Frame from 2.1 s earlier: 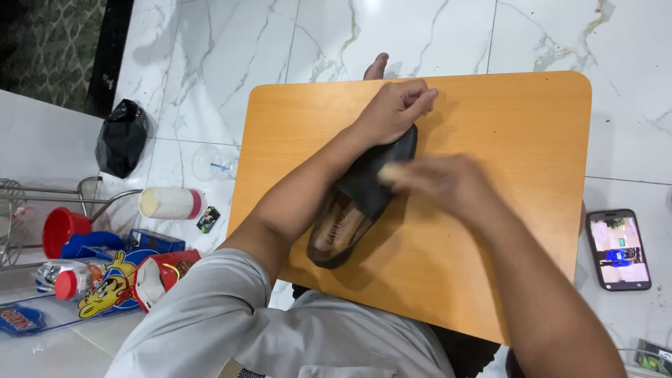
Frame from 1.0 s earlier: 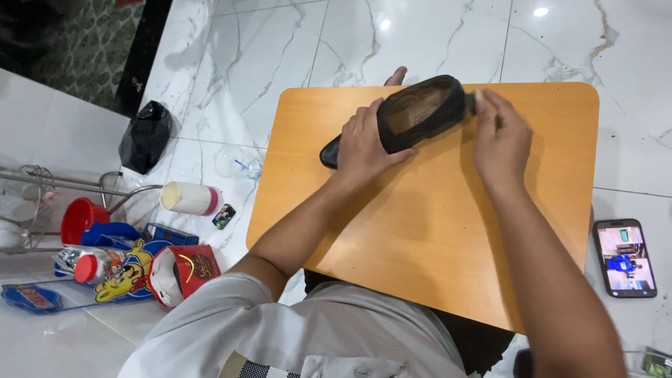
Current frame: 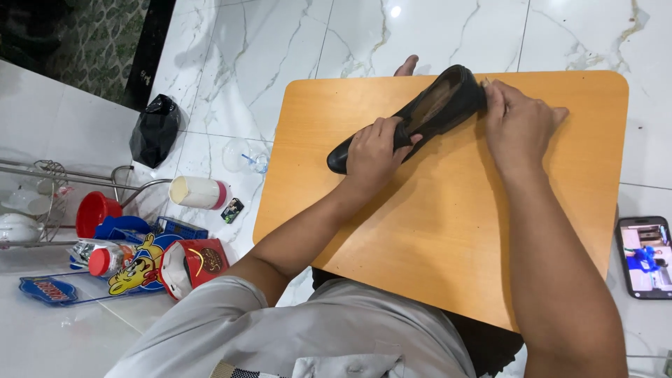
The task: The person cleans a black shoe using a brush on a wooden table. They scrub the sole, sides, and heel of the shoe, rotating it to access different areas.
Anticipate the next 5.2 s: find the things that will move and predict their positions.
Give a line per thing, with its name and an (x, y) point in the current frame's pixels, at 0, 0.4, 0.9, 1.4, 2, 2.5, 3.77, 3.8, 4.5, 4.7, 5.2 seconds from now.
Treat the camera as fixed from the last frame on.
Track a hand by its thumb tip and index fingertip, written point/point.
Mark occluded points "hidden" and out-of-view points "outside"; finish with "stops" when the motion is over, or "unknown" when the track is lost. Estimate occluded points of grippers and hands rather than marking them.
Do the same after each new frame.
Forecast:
wooden shoe brush: (485, 92) (483, 75) (488, 83) (382, 179) (422, 130) (405, 155) (398, 177) (389, 185) (413, 162) (387, 183) (429, 153)
left hand: (414, 141)/(398, 121) (420, 139)/(396, 116) (421, 130)/(398, 92) (403, 111)/(394, 69) (383, 98)/(398, 89) (412, 119)/(402, 94) (406, 127)/(407, 93) (406, 127)/(408, 92) (396, 135)/(406, 94) (404, 134)/(414, 98) (413, 133)/(418, 96)
right hand: (493, 81)/(487, 91) (488, 78)/(490, 69) (490, 90)/(496, 70) (385, 194)/(387, 164) (421, 144)/(443, 135) (417, 165)/(431, 162) (412, 187)/(416, 175) (401, 195)/(404, 183) (424, 180)/(425, 166) (394, 195)/(405, 186) (432, 167)/(443, 154)

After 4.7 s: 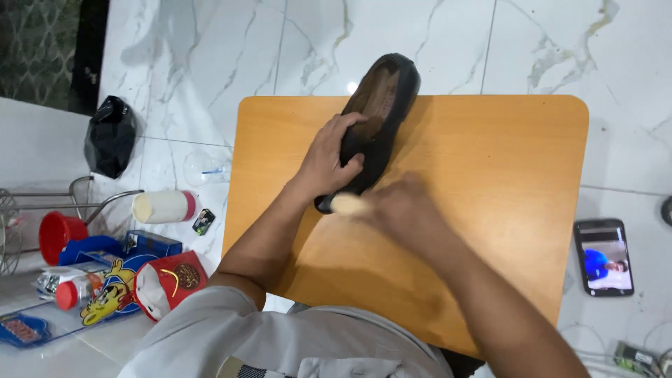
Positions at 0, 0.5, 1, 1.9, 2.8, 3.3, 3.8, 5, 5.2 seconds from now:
black leather shoe: (372, 132) (371, 135) (365, 137) (370, 150) (364, 148) (366, 147) (365, 147) (377, 133) (383, 126)
wooden shoe brush: (351, 206) (389, 170) (425, 127) (399, 159) (392, 150) (372, 180) (355, 207) (380, 181) (375, 181)
left hand: (359, 156)/(365, 118) (368, 155)/(368, 116) (372, 147)/(364, 139) (355, 142)/(361, 145) (358, 140)/(367, 133) (360, 138)/(360, 152) (362, 135)/(357, 155) (375, 131)/(370, 115) (382, 130)/(370, 107)
right hand: (358, 218)/(369, 206) (393, 186)/(403, 169) (421, 145)/(443, 142) (400, 175)/(417, 171) (391, 168)/(416, 163) (386, 195)/(398, 184) (361, 220)/(374, 206) (397, 196)/(408, 184) (382, 197)/(396, 186)

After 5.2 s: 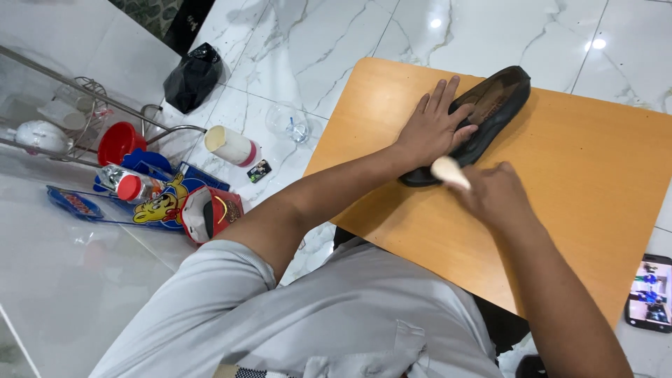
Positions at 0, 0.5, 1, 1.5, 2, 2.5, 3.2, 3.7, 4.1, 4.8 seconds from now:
black leather shoe: (472, 126) (474, 126) (475, 124) (474, 136) (464, 144) (476, 164) (470, 139) stops
wooden shoe brush: (448, 172) (471, 168) (456, 180) (442, 188) (532, 147) (582, 129) (475, 147) (492, 145) (494, 148) (509, 134)
left hand: (471, 129)/(466, 106) (472, 129)/(470, 94) (470, 125)/(472, 87) (468, 133)/(481, 123) (483, 139)/(463, 126) (484, 152)/(464, 158) (465, 112)/(476, 116) (464, 100)/(458, 70) (465, 107)/(477, 94) (472, 108)/(487, 120)
right hand: (451, 188)/(465, 184) (475, 185)/(490, 174) (460, 197)/(470, 183) (443, 204)/(459, 195) (528, 161)/(543, 170) (589, 144)/(599, 122) (482, 158)/(486, 144) (496, 153)/(500, 145) (503, 154)/(505, 146) (517, 147)/(514, 126)

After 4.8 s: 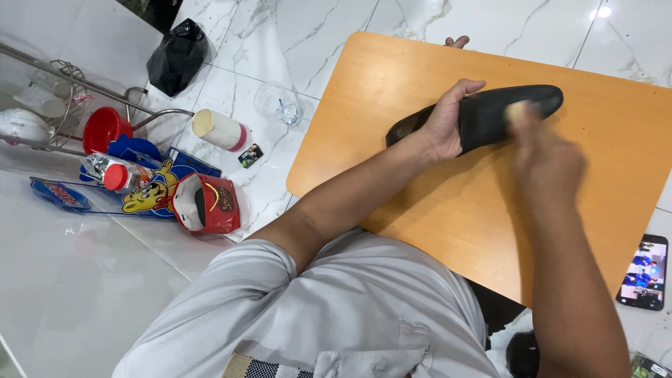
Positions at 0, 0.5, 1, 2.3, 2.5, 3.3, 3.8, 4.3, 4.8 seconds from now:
black leather shoe: (477, 120) (469, 129) (468, 132) (474, 129) (470, 132) (470, 128) (466, 132) (470, 130) (471, 126)
wooden shoe brush: (518, 113) (474, 140) (551, 124) (465, 148) (535, 114) (459, 137) (496, 130) (558, 107) (466, 141)
left hand: (479, 86)/(495, 98) (480, 94)/(489, 93) (468, 107)/(481, 112) (475, 104)/(486, 119) (472, 101)/(483, 116) (448, 88)/(476, 121) (452, 92)/(474, 113) (453, 92)/(475, 116) (451, 88)/(478, 119)
right hand: (525, 128)/(524, 104) (482, 153)/(480, 136) (557, 136)/(565, 124) (470, 166)/(471, 142) (544, 119)/(537, 122) (453, 154)/(457, 132) (496, 127)/(500, 130) (553, 121)/(570, 110) (463, 159)/(465, 139)

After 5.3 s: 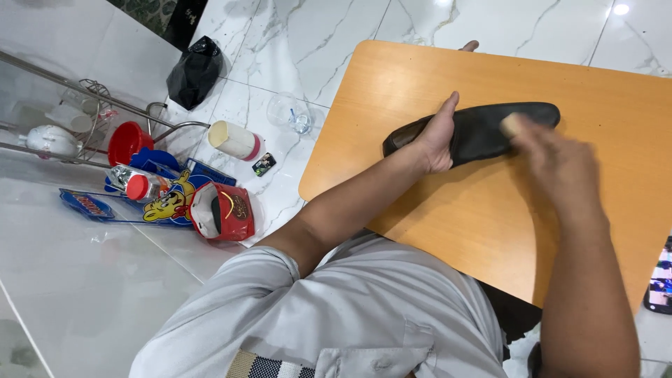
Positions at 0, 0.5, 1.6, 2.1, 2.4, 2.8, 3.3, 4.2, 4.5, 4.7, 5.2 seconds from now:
wooden shoe brush: (511, 126) (509, 117) (479, 124) (466, 138) (455, 144) (466, 142) (531, 112) (479, 150) (509, 135) (536, 128) (475, 155)
left hand: (455, 95)/(477, 115) (447, 95)/(485, 121) (449, 93)/(486, 112) (447, 89)/(477, 118) (447, 92)/(468, 116) (452, 93)/(484, 119) (457, 92)/(481, 112) (435, 93)/(477, 115) stops
right hand: (516, 135)/(524, 129) (513, 127)/(521, 121) (484, 131)/(486, 124) (473, 151)/(473, 143) (461, 160)/(459, 140) (476, 151)/(476, 144) (546, 108)/(532, 128) (481, 167)/(485, 148) (510, 155)/(511, 135) (538, 147)/(540, 126) (484, 174)/(471, 151)

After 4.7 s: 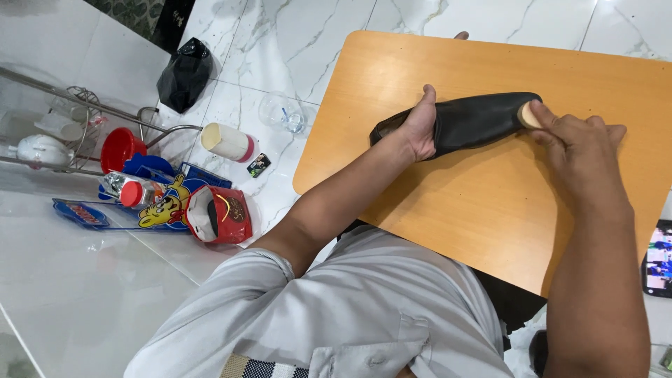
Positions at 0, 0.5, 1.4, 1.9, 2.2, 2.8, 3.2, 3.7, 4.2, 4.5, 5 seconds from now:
black leather shoe: (458, 124) (460, 123) (459, 128) (462, 116) (467, 122) (470, 109) (463, 112) (471, 131) (474, 133) (488, 134) (492, 132)
wooden shoe brush: (529, 116) (469, 144) (497, 115) (460, 123) (507, 95) (560, 90) (531, 97) (443, 132) (539, 107) (453, 129) (448, 132)
left hand: (428, 86)/(467, 113) (430, 84)/(465, 108) (453, 114)/(474, 128) (473, 114)/(493, 137) (473, 139)/(469, 165) (497, 135)/(470, 165) (490, 141)/(464, 168) (497, 167)/(480, 179) (503, 175)/(479, 187) (493, 178)/(477, 186) (500, 170)/(489, 181)
right hand: (532, 134)/(533, 113) (479, 164)/(465, 140) (503, 129)/(511, 127) (471, 141)/(467, 122) (510, 106)/(521, 84) (569, 93)/(570, 83) (540, 107)/(547, 90) (460, 144)/(460, 128) (547, 121)/(552, 105) (458, 150)/(461, 129) (461, 145)/(463, 126)

